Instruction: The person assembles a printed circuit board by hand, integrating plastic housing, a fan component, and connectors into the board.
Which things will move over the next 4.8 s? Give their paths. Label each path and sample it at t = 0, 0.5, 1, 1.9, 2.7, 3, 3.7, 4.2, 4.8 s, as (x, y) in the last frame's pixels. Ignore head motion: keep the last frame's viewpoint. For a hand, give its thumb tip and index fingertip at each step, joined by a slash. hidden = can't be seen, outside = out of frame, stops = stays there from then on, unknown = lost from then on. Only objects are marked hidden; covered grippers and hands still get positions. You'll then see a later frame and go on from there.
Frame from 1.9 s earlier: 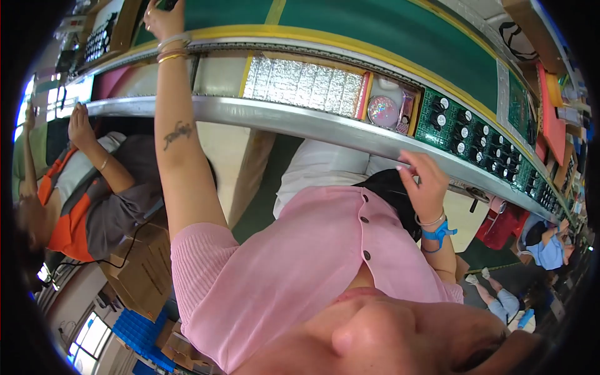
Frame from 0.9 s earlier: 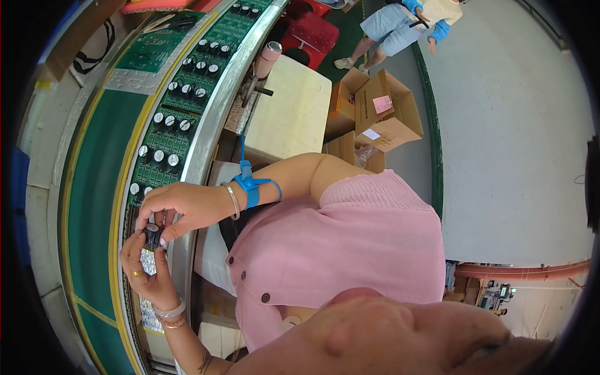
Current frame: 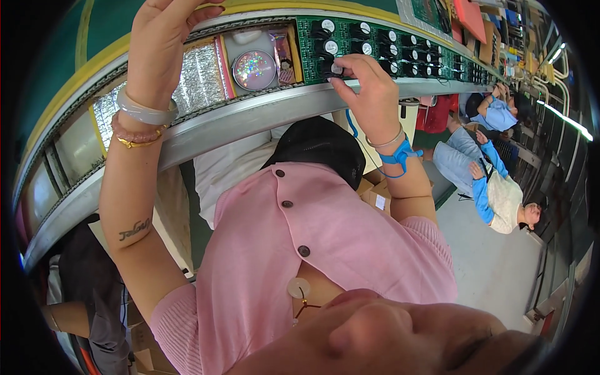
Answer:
black cylindrical component with white top: (336, 69) (331, 64) (332, 63) (332, 63) (332, 63) (399, 65) hidden hidden hidden
green circuit panel filled with components: (339, 47) (339, 47) (339, 47) (361, 56) (403, 62) (439, 74) (466, 75) (480, 89) (480, 89)
right hand: (334, 82)/(339, 66) (332, 79)/(334, 66) (272, 131)/(280, 99) (246, 113)/(264, 91) (286, 89)/(300, 81) (354, 71)/(358, 72) (410, 42)/(414, 52) (224, 26)/outside (200, 6)/outside

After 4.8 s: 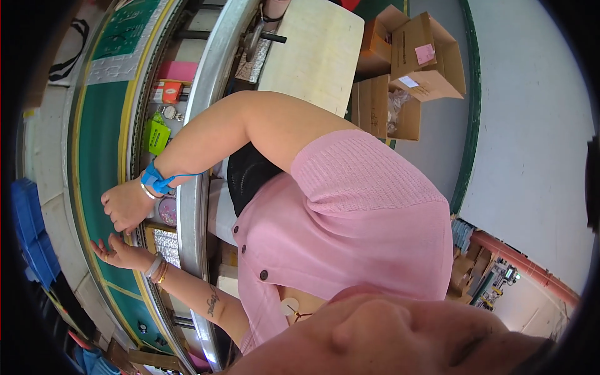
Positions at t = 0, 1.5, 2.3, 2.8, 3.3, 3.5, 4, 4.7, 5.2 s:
green circuit board panel: hidden hidden (185, 340) (185, 340) (185, 340) (185, 340) (185, 340) (185, 340) (181, 314)
green circuit board panel: hidden hidden hidden hidden hidden hidden hidden (198, 372) (193, 347)
left hand: (109, 234)/(94, 238) (109, 240)/(100, 237) (109, 241)/(100, 237) (108, 241)/(100, 238) (108, 241)/(100, 238) (108, 241)/(100, 238) (109, 240)/(100, 236) (114, 240)/(100, 242) (185, 339)/(193, 348)
right hand: (131, 235)/(127, 221) (108, 204)/(110, 200) (108, 204)/(109, 201) (107, 205)/(108, 202) (107, 204)/(108, 201) (107, 205)/(109, 202) (108, 203)/(110, 201) (106, 187)/(107, 185) (110, 184)/(109, 183)

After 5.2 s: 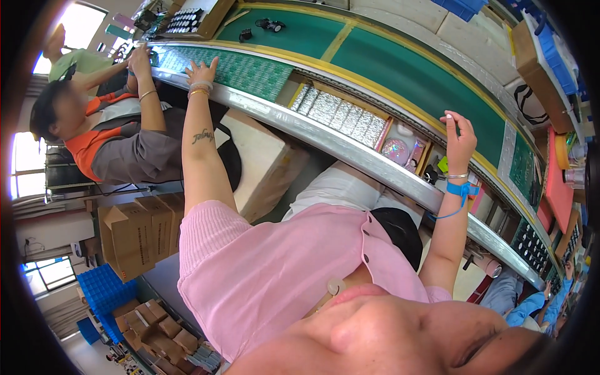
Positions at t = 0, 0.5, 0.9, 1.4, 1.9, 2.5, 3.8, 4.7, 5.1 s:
green circuit board panel: (261, 77) (398, 135) (446, 158) stops
green circuit board panel: (211, 66) (321, 96) (377, 111) stops
black cylindrical component with white top: hidden hidden (274, 28) (424, 83) (450, 120) (473, 167) (468, 160) stops
black cylindrical component with white top: hidden hidden hidden (401, 82) (419, 118) (444, 122) (445, 128) (453, 142) (465, 188)
black cylindrical component with white top: hidden hidden hidden (392, 85) (407, 117) (421, 122) (421, 131) (424, 141) (442, 134)
left hand: (220, 59)/(202, 61) (292, 91)/(283, 62) (283, 35)/(273, 17) (420, 70)/(426, 80) (443, 116)/(439, 123) (445, 122)/(449, 121) (450, 116)/(446, 133) (450, 136)/(448, 147) (447, 122)/(451, 129)
right hand: (450, 116)/(448, 113) (474, 121)/(471, 117) (471, 119)/(469, 116) (449, 116)/(461, 101) (436, 123)/(450, 103) (466, 174)/(474, 164) (452, 164)/(469, 148) (449, 151)/(462, 142) (462, 195)/(470, 185)

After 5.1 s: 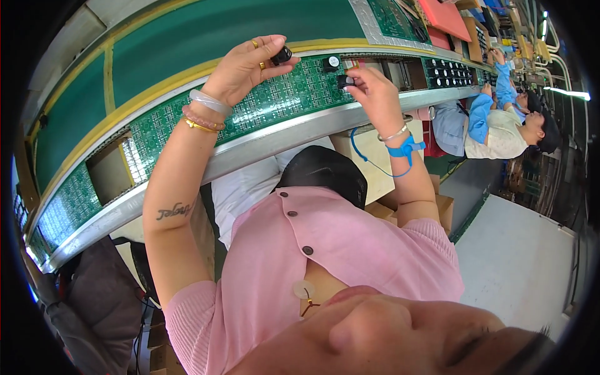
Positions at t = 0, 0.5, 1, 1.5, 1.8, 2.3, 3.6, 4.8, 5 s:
black cylindrical component with white top: (347, 82) (342, 79) (339, 77) stops
black cylindrical component with white top: (281, 55) (286, 45) (286, 49) (303, 66) (323, 84) (344, 94) stops
pile of black wired components: hidden hidden hidden (66, 98) (66, 98) (66, 98) (66, 98) (76, 93) (99, 72)
left hand: (278, 40)/(288, 41) (285, 48)/(290, 39) (287, 57)/(289, 41) (301, 79)/(301, 53) (313, 95)/(316, 65) (293, 59)/(298, 39) (286, 55)/(291, 40) (60, 100)/(55, 101) (87, 70)/(83, 64)
right hand: (350, 89)/(350, 75) (342, 84)/(344, 77) (339, 84)/(341, 76) (312, 76)/(311, 55) (326, 94)/(325, 73) (347, 104)/(348, 87) (342, 103)/(341, 89) (241, 154)/(229, 147) (243, 153)/(231, 145)

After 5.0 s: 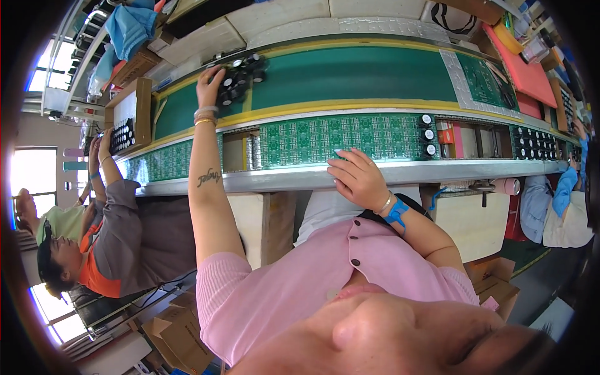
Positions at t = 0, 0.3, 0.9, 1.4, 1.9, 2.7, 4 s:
green circuit board panel: (394, 137) (394, 137) (394, 137) (474, 141) stops
green circuit board panel: (304, 142) (304, 142) (319, 139) (402, 136) stops
black cylindrical component with white top: (426, 120) (426, 120) (426, 120) (492, 127) stops
black cylindrical component with white top: (428, 135) (428, 135) (428, 135) (494, 139) stops
black cylindrical component with white top: (430, 150) (430, 150) (430, 150) (496, 152) stops
pile of black wired components: (240, 77) (335, 66) (388, 73) stops
black cylindrical component with white top: hidden hidden (362, 91) (358, 87) (382, 127) (442, 127) (433, 122)
black cylindrical component with white top: hidden hidden hidden hidden hidden (353, 67) (399, 96)
left hand: (227, 70)/(224, 64) (324, 57)/(318, 46) (367, 99)/(359, 82) (368, 94)/(368, 77) (376, 101)/(378, 118) (347, 72)/(345, 57) (390, 92)/(399, 98)
right hand: (341, 179)/(333, 169) (319, 193)/(311, 176) (282, 198)/(276, 160) (377, 177)/(383, 147) (376, 141)/(386, 113) (440, 134)/(444, 120) (435, 137)/(436, 110)

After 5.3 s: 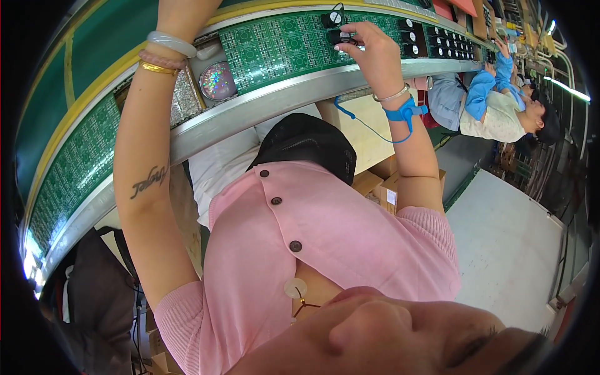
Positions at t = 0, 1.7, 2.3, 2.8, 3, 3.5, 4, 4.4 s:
green circuit board panel: (394, 34) (394, 34) (394, 34) (394, 34) (394, 34) (394, 34) (411, 39) (422, 41)
green circuit board panel: (283, 49) (283, 49) (283, 49) (283, 49) (283, 49) (284, 43) (323, 37) (363, 37)
green circuit board panel: (84, 155) (84, 155) (84, 155) (84, 155) (84, 155) (84, 155) (184, 78) (244, 61)
black cylindrical component with white top: (408, 24) (408, 24) (408, 24) (408, 24) (408, 24) (408, 24) (428, 28) hidden
black cylindrical component with white top: (411, 37) (411, 37) (411, 37) (411, 37) (411, 37) (411, 37) (431, 39) hidden
black cylindrical component with white top: (413, 50) (413, 50) (413, 50) (413, 50) (413, 50) (413, 50) (434, 51) hidden
black cylindrical component with white top: (334, 19) (334, 19) (334, 19) (334, 19) (334, 19) (334, 19) (370, 19) (396, 25)
black cylindrical component with white top: (341, 37) hidden (337, 35) (337, 35) (337, 35) (337, 35) (373, 32) (398, 37)
black cylindrical component with white top: hidden (317, 33) (342, 55) (343, 54) (345, 56) (345, 52) (378, 50) (401, 52)
black cylindrical component with white top: hidden hidden hidden hidden hidden (147, 47) (146, 111) (239, 72)
left hand: outside (305, 44)/(323, 16) outside outside outside (153, 55)/(154, 35) (151, 125)/(154, 95) (238, 89)/(237, 65)
right hand: (339, 47)/(345, 31) (309, 42)/(323, 22) (344, 65)/(347, 51) (342, 59)/(347, 49) (343, 63)/(348, 52) (224, 137)/(219, 79) (267, 103)/(271, 58) (304, 80)/(311, 42)

